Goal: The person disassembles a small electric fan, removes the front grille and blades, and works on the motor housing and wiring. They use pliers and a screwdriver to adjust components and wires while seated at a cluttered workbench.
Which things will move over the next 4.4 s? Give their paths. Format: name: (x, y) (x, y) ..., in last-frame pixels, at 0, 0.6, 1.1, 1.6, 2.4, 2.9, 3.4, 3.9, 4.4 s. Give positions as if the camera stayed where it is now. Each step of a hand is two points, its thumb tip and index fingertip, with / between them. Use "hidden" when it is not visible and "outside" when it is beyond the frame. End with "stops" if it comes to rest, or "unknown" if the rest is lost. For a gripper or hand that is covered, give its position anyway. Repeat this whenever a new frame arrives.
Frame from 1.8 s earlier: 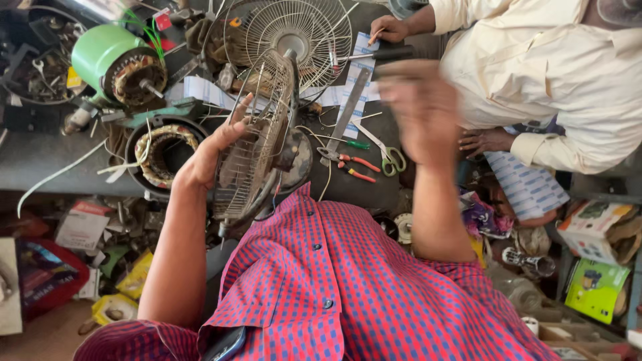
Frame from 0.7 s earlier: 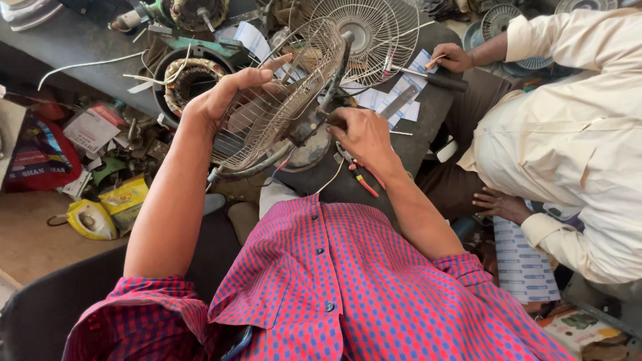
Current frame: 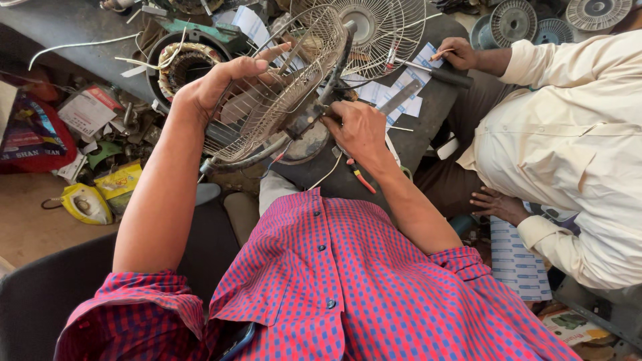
small electric fan with wire guard: (281, 88) (283, 89) (282, 89) (284, 85) (280, 89) (286, 87) (292, 81) (286, 91) (282, 87)
right hand: (323, 118)/(335, 118) (326, 113)/(327, 124) (324, 112)/(324, 122) (324, 112)/(324, 122) (317, 119)/(324, 115) (315, 119)/(320, 118) (325, 125)/(330, 119) (357, 130)/(361, 123) (338, 141)/(337, 135)

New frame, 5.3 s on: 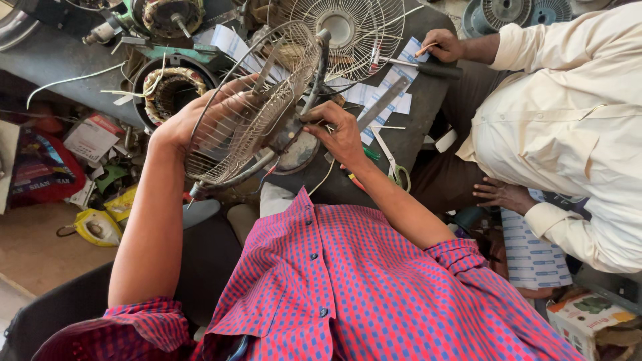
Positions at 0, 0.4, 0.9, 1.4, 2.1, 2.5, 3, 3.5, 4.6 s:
small electric fan with wire guard: (259, 108) (259, 107) (255, 109) (256, 116) (253, 109) (250, 109) (251, 112) (250, 118) (284, 126)
left hand: (242, 96)/(256, 78) (236, 130)/(238, 93) (229, 126)/(226, 79) (241, 75)/(259, 73) (259, 91)/(269, 82) (255, 97)/(273, 84) (253, 98)/(270, 88) (255, 85)/(268, 85) (260, 106)/(269, 84)
right hand: (305, 129)/(305, 118) (304, 132)/(304, 121) (301, 134)/(301, 123) (300, 136)/(301, 126) (297, 133)/(297, 122) (296, 133)/(296, 123) (295, 135)/(297, 124) (312, 104)/(309, 95) (292, 106)/(270, 100)

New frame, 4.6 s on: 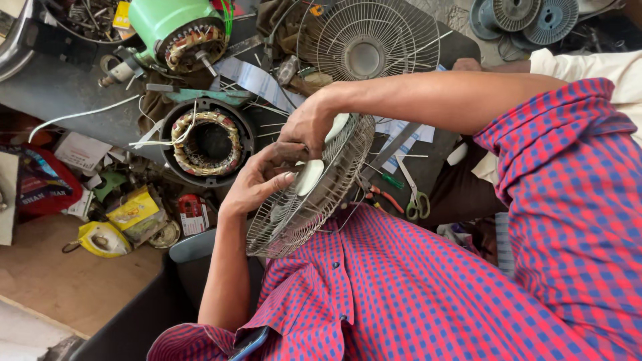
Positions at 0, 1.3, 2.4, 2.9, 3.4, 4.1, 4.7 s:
small electric fan with wire guard: (313, 188) (334, 189) (329, 190) (323, 186) stops
left hand: (293, 177)/(299, 149) (287, 218)/(290, 184) (302, 212)/(309, 198) (297, 196)/(298, 188) (301, 190)/(296, 184) stops

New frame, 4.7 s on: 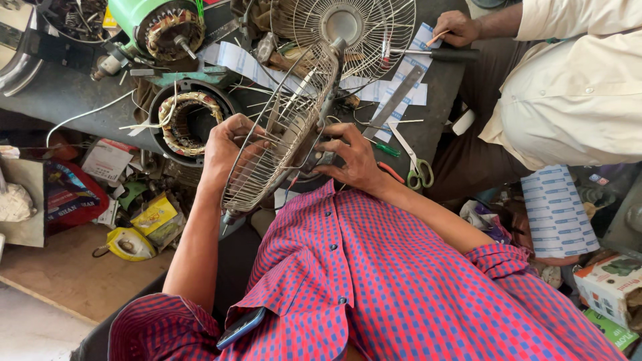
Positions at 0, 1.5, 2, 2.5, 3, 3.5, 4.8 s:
round black motor cover: (310, 150) (307, 151) (312, 152) (306, 132) (306, 132) (306, 132) (310, 145)
long thin metal bolt: hidden (249, 141) (241, 121) (201, 179) (288, 215) (374, 145) hidden
left hand: (268, 146)/(258, 134) (260, 144)/(254, 133) (232, 118)/(228, 105) (182, 190)/(162, 186) (282, 219)/(273, 198) (280, 194)/(273, 180) (225, 225)/(249, 217)
right hand: (313, 173)/(319, 146) (309, 176)/(315, 151) (317, 173)/(321, 148) (331, 182)/(324, 167) (307, 226)/(299, 212) (377, 155)/(382, 156) (311, 170)/(313, 143)

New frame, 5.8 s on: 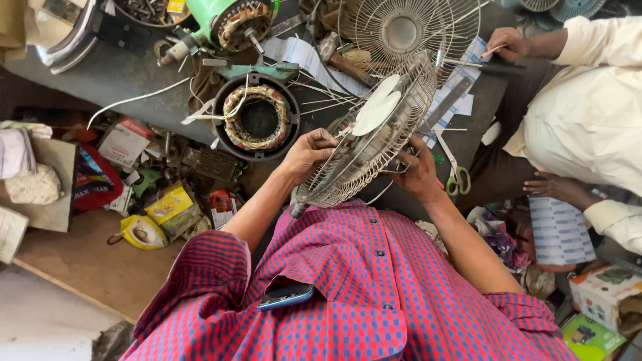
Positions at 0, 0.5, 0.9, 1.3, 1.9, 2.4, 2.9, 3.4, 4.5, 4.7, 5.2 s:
small electric fan with wire guard: (369, 132) (369, 132) (372, 136) (372, 133) (373, 135) (376, 137) (376, 138) (381, 126) (400, 177) stops
round black motor cover: (395, 156) (395, 155) (398, 157) (399, 154) (399, 156) (403, 159) (401, 163) (436, 158) (601, 269) stops
long thin metal bolt: hidden hidden hidden hidden hidden (339, 140) (337, 141) (326, 125) (258, 167) (247, 221) (439, 232)
left hand: (335, 151)/(334, 144) (335, 144)/(331, 141) (333, 136)/(327, 135) (330, 137)/(324, 136) (329, 144)/(324, 141) (334, 140)/(327, 137) (335, 142)/(331, 136) (329, 127)/(328, 119) (234, 175)/(234, 161) (234, 231)/(237, 221) (442, 235)/(450, 222)
right hand: (385, 165)/(399, 151) (389, 166)/(398, 151) (388, 165)/(399, 151) (386, 164)/(396, 150) (388, 165)/(399, 153) (386, 168)/(402, 153) (394, 178)/(410, 154) (435, 197)/(444, 182) (439, 206)/(441, 193) (451, 202)/(449, 187) (442, 243)/(423, 232)

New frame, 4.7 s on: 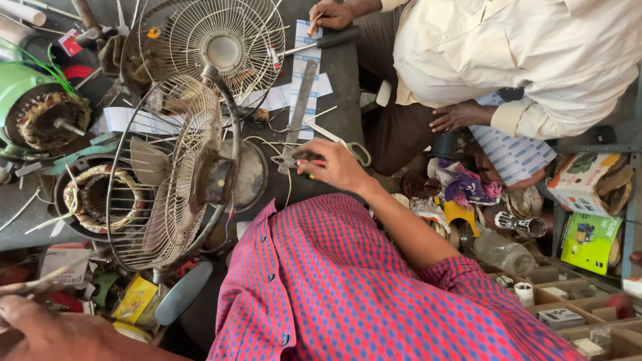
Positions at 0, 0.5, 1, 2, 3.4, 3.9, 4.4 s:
small electric fan with wire guard: (179, 170) (179, 170) (179, 170) (148, 159) (184, 143) (202, 140) (201, 143)
round black motor cover: (215, 178) (215, 178) (215, 178) (186, 152) (214, 153) (235, 154) (258, 150)
long thin metal bolt: (40, 281) (240, 205) (322, 131) hidden hidden hidden hidden
left hand: (21, 297)/(22, 285) (227, 207)/(219, 192) (209, 197)/(137, 176) (109, 170)/(28, 158) (175, 168)/(102, 141) (202, 171)/(137, 156) (201, 168)/(139, 154)
right hand: (300, 169)/(296, 157) (260, 213)/(247, 211) (325, 134)/(326, 130) (331, 163)/(321, 174) (218, 176)/(226, 119) (237, 179)/(241, 126) (258, 176)/(260, 125)

